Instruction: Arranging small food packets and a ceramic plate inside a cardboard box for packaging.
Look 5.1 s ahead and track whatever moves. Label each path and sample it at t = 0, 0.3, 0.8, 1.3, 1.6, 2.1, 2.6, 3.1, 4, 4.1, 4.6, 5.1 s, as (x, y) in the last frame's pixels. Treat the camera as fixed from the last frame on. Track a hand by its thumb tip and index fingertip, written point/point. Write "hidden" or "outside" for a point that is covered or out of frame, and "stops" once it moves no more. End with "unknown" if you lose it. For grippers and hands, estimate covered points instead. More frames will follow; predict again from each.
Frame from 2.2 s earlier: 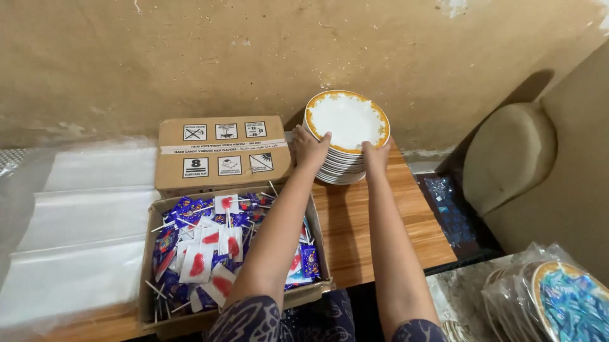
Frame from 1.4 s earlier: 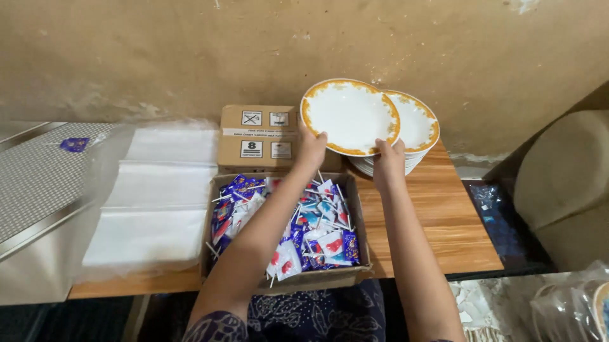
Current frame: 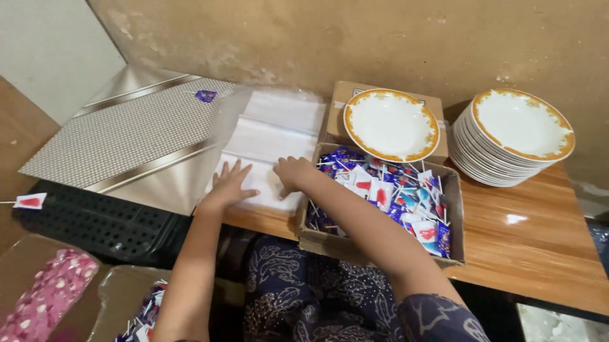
clear plastic bag: (266, 152) (266, 152) (268, 152) (276, 141) (308, 116) (382, 149) (380, 161) (372, 144) (390, 94) (393, 98) (389, 108) (386, 114)
left hand: (258, 191)/(251, 166) (256, 199)/(252, 172) (245, 174)/(247, 173) (272, 151)/(254, 133) (301, 143)/(311, 130) (359, 151)/(370, 143) (362, 156)/(368, 144) (341, 139)/(357, 127) (365, 80)/(369, 78) (365, 79)/(369, 76) (370, 112)/(366, 108) (360, 124)/(355, 121)
right hand: (280, 198)/(275, 171) (286, 202)/(276, 173) (259, 192)/(269, 171) (300, 113)/(296, 113) (366, 100)/(356, 97) (428, 152)/(427, 144) (409, 178)/(415, 173) (401, 150)/(391, 138) (430, 97)/(427, 88) (434, 99)/(431, 89) (426, 117)/(423, 108) (420, 124)/(420, 122)

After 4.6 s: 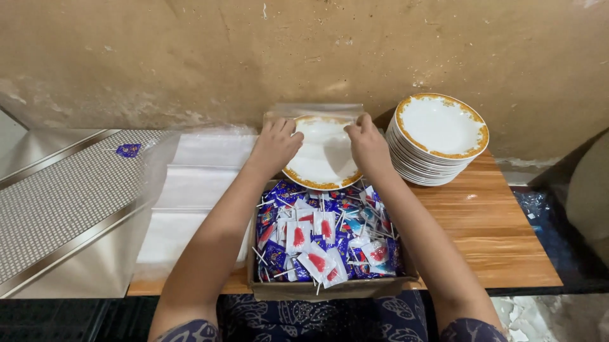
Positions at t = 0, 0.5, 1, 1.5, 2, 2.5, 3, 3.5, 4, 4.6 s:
clear plastic bag: (321, 131) (320, 138) (320, 138) (319, 139) (319, 139) (320, 139) (319, 137) (321, 130) (322, 104) (316, 108)
left hand: (300, 142)/(296, 139) (295, 154)/(289, 152) (295, 161)/(294, 157) (305, 159)/(299, 159) (313, 165)/(305, 164) (322, 165)/(323, 164) (298, 154)/(301, 154) (277, 136)/(268, 122) (286, 113)/(275, 91) (289, 121)/(280, 98)
right hand: (355, 137)/(350, 130) (350, 145)/(350, 143) (338, 169)/(349, 158) (333, 168)/(344, 163) (338, 162)/(342, 163) (333, 165)/(338, 164) (355, 158)/(352, 157) (376, 132)/(374, 129) (364, 104)/(365, 97) (356, 117)/(356, 112)

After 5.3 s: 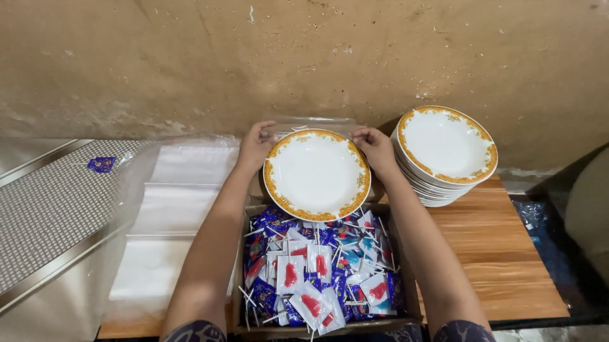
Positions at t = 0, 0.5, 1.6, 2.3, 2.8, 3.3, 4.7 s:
clear plastic bag: (314, 126) (315, 134) (321, 160) (316, 162) (310, 164) stops
left hand: (277, 138)/(273, 121) (272, 145)/(268, 136) (274, 178)/(268, 163) (271, 183)/(264, 170) (264, 178)/(264, 172) (259, 193)/(261, 181) (270, 248)/(270, 247)
right hand: (354, 141)/(353, 133) (359, 144)/(360, 134) (365, 175)/(376, 155) (362, 172)/(371, 167) (348, 188)/(359, 175) (352, 182)/(358, 182) (329, 242)/(330, 241)

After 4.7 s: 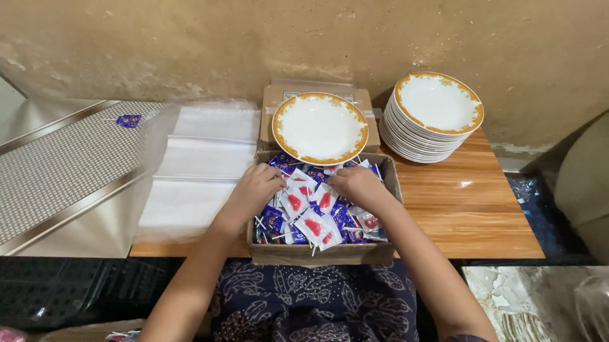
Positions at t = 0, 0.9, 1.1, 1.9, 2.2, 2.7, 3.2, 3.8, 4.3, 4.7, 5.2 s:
purple and white lollipop packet: hidden (359, 181) (355, 162) (318, 120) stops
purple and white lollipop packet: (294, 201) (301, 196) (298, 202) (304, 197) (304, 198) (313, 196) (313, 149) (305, 139) (311, 120) (310, 126) (310, 126)
purple and white lollipop packet: (324, 199) (334, 207) (334, 207) (334, 207) (334, 207) (341, 210) (344, 202) (348, 196) (350, 195) (353, 191) (350, 176)
left hand: (282, 188)/(281, 188) (275, 192)/(276, 193) (274, 188)/(274, 189) (276, 201)/(277, 200) (272, 202)/(275, 204) (283, 197)/(282, 196) (292, 160)/(293, 158) (295, 151)/(292, 156) (308, 133)/(310, 133) (313, 149)/(310, 142) (274, 194)/(281, 189)
right hand: (333, 185)/(333, 185) (395, 184)/(393, 186) (385, 166)/(383, 166) (330, 138)/(330, 137) (334, 149)/(332, 147) (361, 211)/(360, 208) (366, 207)/(365, 206) (369, 203)/(369, 202) (371, 206)/(370, 205) (372, 205)/(370, 203) (368, 194)/(363, 192)

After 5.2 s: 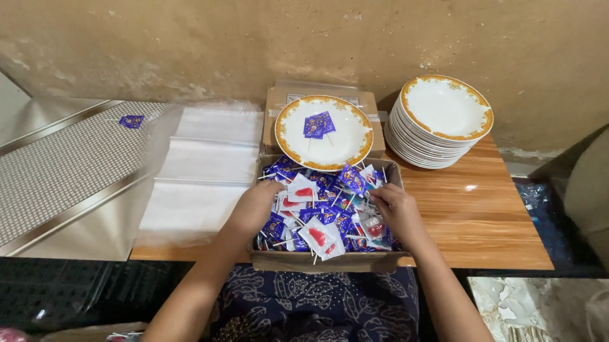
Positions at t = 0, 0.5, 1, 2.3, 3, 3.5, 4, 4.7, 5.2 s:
purple and white lollipop packet: (353, 180) (353, 165) (349, 133) (333, 124) stops
purple and white lollipop packet: (303, 192) (304, 191) (293, 199) (307, 181) (322, 184) (327, 151) (307, 128) (319, 120) (319, 120)
left hand: (276, 196)/(283, 191) (281, 192)/(282, 192) (282, 191)/(284, 189) (279, 190)/(282, 186) (292, 188)/(295, 185) (308, 156)/(306, 158) (289, 140)/(289, 140) (317, 163)/(317, 160) (317, 190)/(319, 185)
right hand: (372, 198)/(366, 196) (377, 169)/(372, 167) (369, 140)/(373, 140) (355, 202)/(352, 201) (387, 188)/(388, 187) (384, 194)/(386, 191) stops

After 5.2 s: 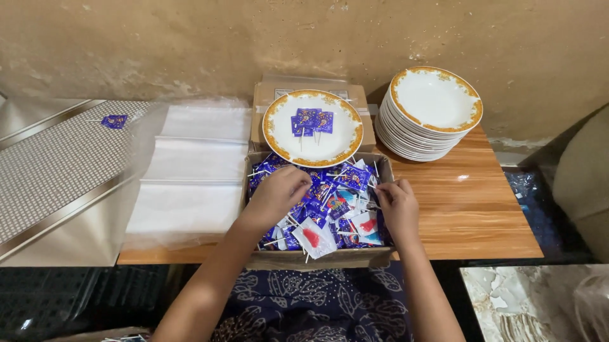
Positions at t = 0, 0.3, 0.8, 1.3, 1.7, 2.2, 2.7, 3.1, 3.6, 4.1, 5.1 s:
purple and white lollipop packet: (352, 178) (353, 180) (368, 156) (342, 134) (332, 119) (329, 114) stops
purple and white lollipop packet: (297, 187) (297, 189) (291, 184) (292, 197) (293, 197) (293, 198) (323, 163) (320, 133) (294, 123) (298, 118) (298, 118)
left hand: (306, 188)/(309, 183) (277, 198)/(279, 194) (272, 202)/(275, 197) (268, 199)/(271, 198) (269, 208)/(267, 205) (273, 213)/(273, 210) (295, 173)/(297, 171) (298, 146)/(295, 148) (278, 136)/(278, 133) (288, 142)/(281, 135) (287, 172)/(290, 167)
right hand: (378, 192)/(379, 188) (378, 190)/(378, 188) (394, 171)/(396, 167) (370, 140)/(367, 138) (346, 134)/(347, 133) (351, 149)/(355, 148) (361, 164)/(365, 163) (362, 165)/(365, 164) (361, 167)/(364, 166) (355, 170)/(356, 169) (358, 196)/(359, 196)

